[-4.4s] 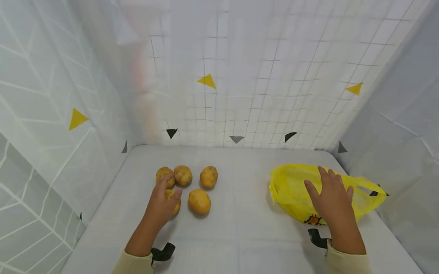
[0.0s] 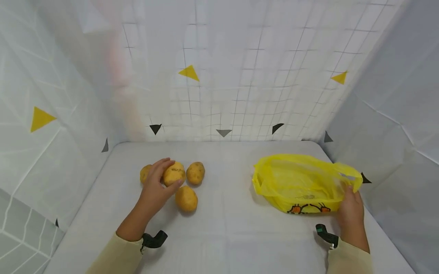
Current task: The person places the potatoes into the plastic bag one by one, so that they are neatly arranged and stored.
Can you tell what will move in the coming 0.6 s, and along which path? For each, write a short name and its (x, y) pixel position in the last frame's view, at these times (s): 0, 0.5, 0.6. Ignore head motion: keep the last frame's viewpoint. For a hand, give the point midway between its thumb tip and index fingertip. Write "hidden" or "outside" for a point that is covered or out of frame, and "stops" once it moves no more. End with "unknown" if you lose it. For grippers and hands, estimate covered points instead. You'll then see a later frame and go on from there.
yellow potato: (174, 174) (209, 167) (216, 166)
left hand: (184, 172) (220, 165) (228, 163)

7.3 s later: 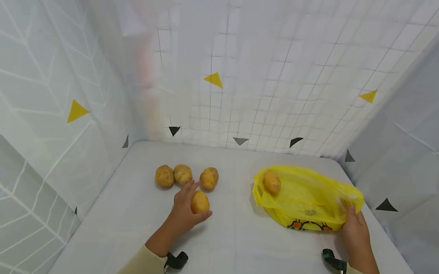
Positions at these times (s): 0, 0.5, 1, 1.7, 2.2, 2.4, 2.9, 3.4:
yellow potato: (200, 202) (199, 203) (199, 203) (200, 203) (200, 199) (202, 196) (230, 188) (266, 184)
left hand: (210, 197) (209, 198) (208, 200) (208, 201) (208, 197) (210, 195) (239, 187) (277, 183)

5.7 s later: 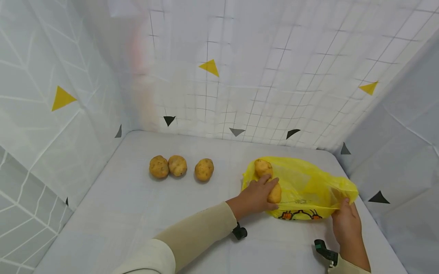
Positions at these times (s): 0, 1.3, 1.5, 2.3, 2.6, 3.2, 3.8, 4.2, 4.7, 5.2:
left hand: (284, 193) (273, 177) (264, 172) (227, 158) (219, 154) (195, 149) (171, 148) (165, 153) (164, 160) (167, 163)

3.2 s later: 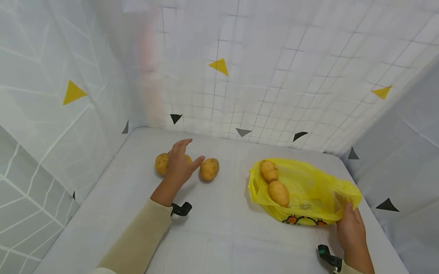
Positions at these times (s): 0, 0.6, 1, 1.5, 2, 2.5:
brownish potato: (162, 164) (162, 164) (162, 164) (162, 164) (164, 164) (180, 152)
left hand: (202, 148) (178, 146) (171, 151) (170, 158) (173, 161) (187, 147)

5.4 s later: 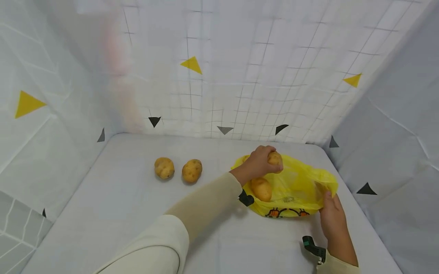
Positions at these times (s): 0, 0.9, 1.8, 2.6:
brownish potato: (275, 161) (273, 166) (271, 168) (269, 172)
left hand: (284, 159) (283, 166) (280, 168) (278, 175)

